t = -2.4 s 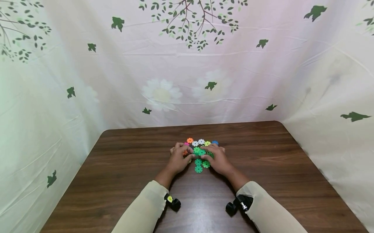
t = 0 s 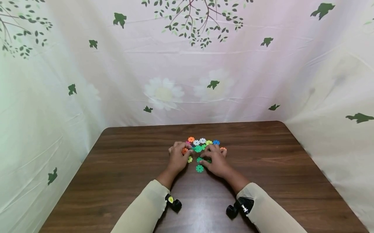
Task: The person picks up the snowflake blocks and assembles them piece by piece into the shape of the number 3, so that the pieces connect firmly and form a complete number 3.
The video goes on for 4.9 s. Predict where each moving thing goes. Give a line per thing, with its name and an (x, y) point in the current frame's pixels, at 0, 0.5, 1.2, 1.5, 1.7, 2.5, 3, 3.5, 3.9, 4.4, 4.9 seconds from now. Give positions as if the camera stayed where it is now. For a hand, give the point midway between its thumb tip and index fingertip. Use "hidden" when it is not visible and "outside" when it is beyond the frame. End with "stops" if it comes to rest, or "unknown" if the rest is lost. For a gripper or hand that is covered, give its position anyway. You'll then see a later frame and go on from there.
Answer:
dark green snowflake block: (195, 148) (195, 148) (195, 149) (195, 149) (196, 150) (197, 151) (195, 148) (191, 145) (190, 147) (191, 146) (188, 143)
dark green snowflake block: (200, 160) (202, 158) (204, 148) (205, 147) (205, 148) (205, 149) (203, 149) (200, 149) (199, 150) (199, 149) (196, 148)
right hand: (202, 162) (205, 160) (209, 153) (209, 152) (209, 151) (209, 152) (208, 152) (206, 152) (205, 153) (205, 155) (202, 162)

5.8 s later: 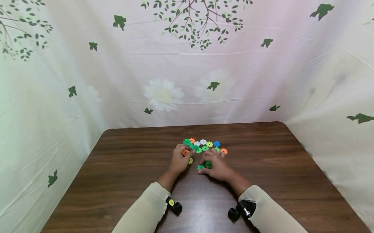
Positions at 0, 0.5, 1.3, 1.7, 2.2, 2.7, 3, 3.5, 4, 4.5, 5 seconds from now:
dark green snowflake block: (186, 142) (187, 142) (188, 144) (188, 144) (189, 147) (187, 151) (186, 156) (186, 152) (188, 147) (188, 137) (187, 137)
dark green snowflake block: (191, 145) (191, 146) (192, 146) (193, 147) (193, 149) (192, 155) (191, 159) (190, 156) (191, 151) (191, 143) (189, 142)
dark green snowflake block: (195, 148) (195, 148) (196, 149) (197, 150) (198, 151) (197, 157) (195, 160) (194, 159) (195, 155) (194, 147) (192, 146)
dark green snowflake block: (200, 168) (200, 167) (202, 155) (204, 151) (205, 151) (202, 158) (201, 163) (199, 161) (199, 158) (196, 151) (196, 148)
left hand: (197, 153) (197, 153) (196, 154) (196, 154) (197, 155) (198, 161) (197, 164) (195, 164) (196, 160) (197, 152) (195, 150)
right hand: (201, 170) (201, 170) (203, 157) (205, 152) (206, 153) (204, 160) (201, 164) (201, 163) (203, 161) (200, 153) (202, 154)

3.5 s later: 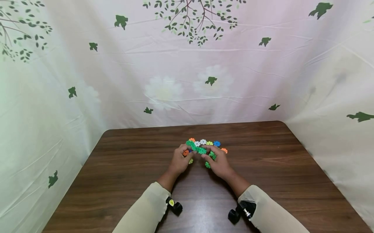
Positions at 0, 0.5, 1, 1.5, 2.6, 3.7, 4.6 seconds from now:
dark green snowflake block: (189, 143) (190, 138) (189, 130) (189, 130) (183, 137) hidden (191, 149)
dark green snowflake block: (193, 146) (194, 142) (192, 135) (191, 134) (187, 140) hidden (188, 144)
dark green snowflake block: (197, 149) (197, 146) (195, 139) (194, 138) (192, 142) (196, 147) (189, 140)
dark green snowflake block: (202, 151) (202, 148) (198, 142) (197, 140) (197, 142) (201, 145) (194, 137)
light green snowflake block: (207, 165) (207, 165) (207, 165) (207, 165) (207, 165) (207, 165) (206, 152)
left hand: (199, 153) (198, 150) (199, 143) (197, 142) (196, 140) (205, 148) (198, 138)
right hand: (204, 153) (205, 150) (201, 144) (204, 145) (205, 149) (208, 144) (206, 154)

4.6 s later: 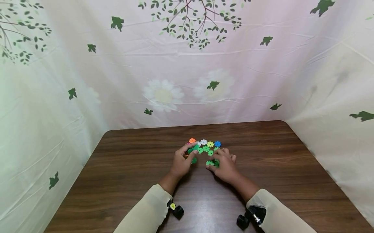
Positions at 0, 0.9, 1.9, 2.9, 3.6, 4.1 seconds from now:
dark green snowflake block: (193, 161) (195, 170) (196, 172) (197, 169) stops
dark green snowflake block: (191, 150) (195, 158) (196, 160) (193, 157) stops
dark green snowflake block: (196, 147) (200, 155) (202, 157) (198, 152) stops
light green snowflake block: (210, 163) (208, 154) (206, 155) (202, 151) stops
left hand: (200, 148) (205, 156) (207, 159) (203, 152) stops
right hand: (209, 165) (212, 154) (210, 155) (215, 157) (219, 159) (220, 159)

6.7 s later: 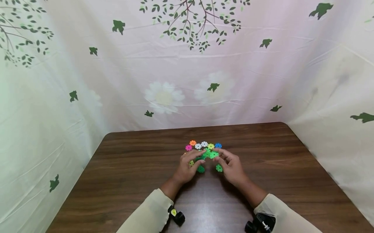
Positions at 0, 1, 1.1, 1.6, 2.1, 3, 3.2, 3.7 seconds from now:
light green snowflake block: (206, 155) (200, 151) (199, 151) (198, 151) stops
light green snowflake block: (214, 155) (206, 149) (204, 148) (203, 149) stops
light green snowflake block: (219, 168) (219, 168) (219, 168) (220, 167) (220, 165) (216, 154) (215, 152) (211, 148)
left hand: (208, 157) (202, 153) stops
right hand: (217, 155) (220, 154) (221, 156) (220, 168) (221, 167) (218, 159) (218, 155) (214, 152)

